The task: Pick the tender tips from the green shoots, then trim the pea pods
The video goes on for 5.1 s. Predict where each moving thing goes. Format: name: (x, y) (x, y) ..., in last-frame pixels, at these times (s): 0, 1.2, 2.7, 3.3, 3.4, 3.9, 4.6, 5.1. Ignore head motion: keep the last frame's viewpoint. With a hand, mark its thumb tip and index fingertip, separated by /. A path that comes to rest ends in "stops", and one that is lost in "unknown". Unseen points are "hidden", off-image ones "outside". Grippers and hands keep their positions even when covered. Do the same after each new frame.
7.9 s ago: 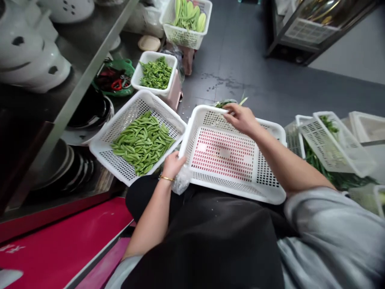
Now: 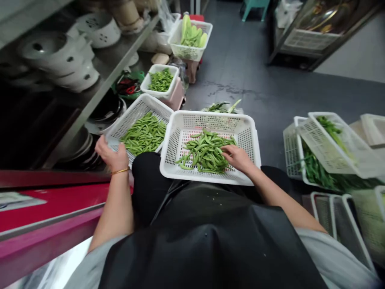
white perforated plastic basket: (211, 147) (215, 139) stops
green pea pod: hidden hidden (191, 167) (198, 175) (198, 175) (185, 168) (194, 183) (190, 179)
left hand: (125, 143)/(117, 133) (173, 132)/(172, 134) (189, 164)/(190, 161) (195, 180)/(202, 174) (195, 179)/(202, 173) (181, 164)/(186, 160) (194, 183)/(192, 186) (197, 181)/(192, 180)
right hand: (221, 152)/(219, 148) (250, 149)/(256, 153) (200, 184)/(200, 177) (199, 176)/(201, 182) (200, 177)/(205, 180) (215, 179)/(214, 187) (199, 186)/(204, 190) (204, 178)/(205, 183)

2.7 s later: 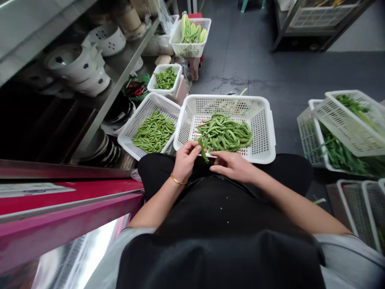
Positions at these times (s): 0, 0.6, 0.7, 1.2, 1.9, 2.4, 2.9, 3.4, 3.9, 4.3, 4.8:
green pea pod: (203, 150) (210, 160) (210, 160) (196, 151) (207, 168) (203, 162) (192, 147) (205, 153) hidden hidden hidden
green pea pod: hidden hidden hidden hidden hidden hidden hidden hidden hidden (216, 142) (207, 154)
left hand: (200, 147)/(201, 146) (207, 164)/(214, 158) (207, 163)/(214, 158) (193, 147)/(197, 144) (206, 167)/(205, 171) (209, 163)/(204, 162) (199, 151)/(194, 150) (216, 153)/(217, 154) (204, 143)/(208, 144) (221, 149)/(217, 153) (208, 144)/(210, 151)
right hand: (213, 167)/(212, 162) (211, 160)/(214, 168) (212, 161)/(217, 165) (228, 159)/(228, 169) (212, 170)/(217, 175) (217, 160)/(218, 167) (232, 146)/(236, 145) (235, 144)/(233, 142) (221, 149)/(222, 147) (220, 140)/(221, 149) (223, 157)/(227, 162)

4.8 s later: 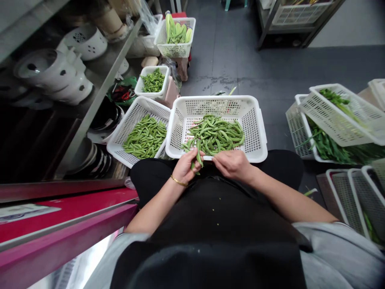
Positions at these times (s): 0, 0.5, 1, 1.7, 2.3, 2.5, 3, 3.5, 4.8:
green pea pod: (199, 158) (199, 167) (175, 156) hidden hidden hidden hidden hidden hidden
green pea pod: hidden hidden hidden (208, 160) (208, 173) (203, 175) (200, 177) (195, 183) hidden
left hand: (200, 148)/(203, 154) (204, 167)/(202, 166) (176, 151)/(178, 154) (209, 154)/(207, 157) (210, 165)/(209, 169) (207, 166)/(209, 172) (204, 170)/(207, 174) (208, 184)/(207, 188) (204, 153)/(205, 150)
right hand: (215, 160)/(219, 164) (206, 167)/(211, 173) (224, 180)/(221, 175) (209, 150)/(211, 152) (214, 181)/(215, 184) (226, 161)/(225, 169) (222, 163)/(225, 173) (211, 180)/(212, 181) (208, 160)/(213, 164)

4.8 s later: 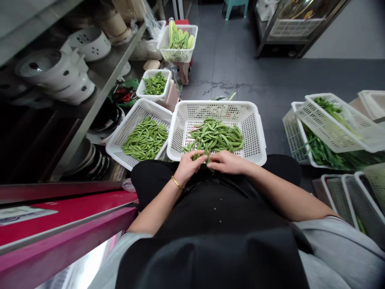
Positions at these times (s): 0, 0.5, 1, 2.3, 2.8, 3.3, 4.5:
green pea pod: (208, 159) (199, 182) (201, 165) (189, 165) hidden hidden hidden
green pea pod: hidden hidden hidden hidden (204, 165) (203, 176) (180, 168)
left hand: (206, 156)/(206, 153) (209, 170)/(208, 175) (198, 156)/(198, 156) (196, 158)/(198, 153) (206, 158)/(205, 161) (202, 176)/(207, 177) (189, 155)/(189, 156)
right hand: (210, 163)/(214, 167) (207, 168)/(212, 169) (211, 173)/(212, 173) (216, 140)/(218, 137) (211, 170)/(212, 170) (233, 158)/(231, 155) (208, 150)/(211, 148)

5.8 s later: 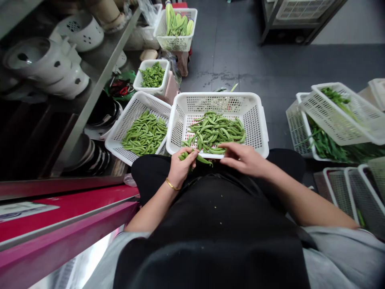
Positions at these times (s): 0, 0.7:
green pea pod: (203, 160) (205, 176)
left hand: (197, 152)/(197, 153) (210, 181)/(210, 185)
right hand: (222, 161)/(219, 154) (215, 178)/(220, 180)

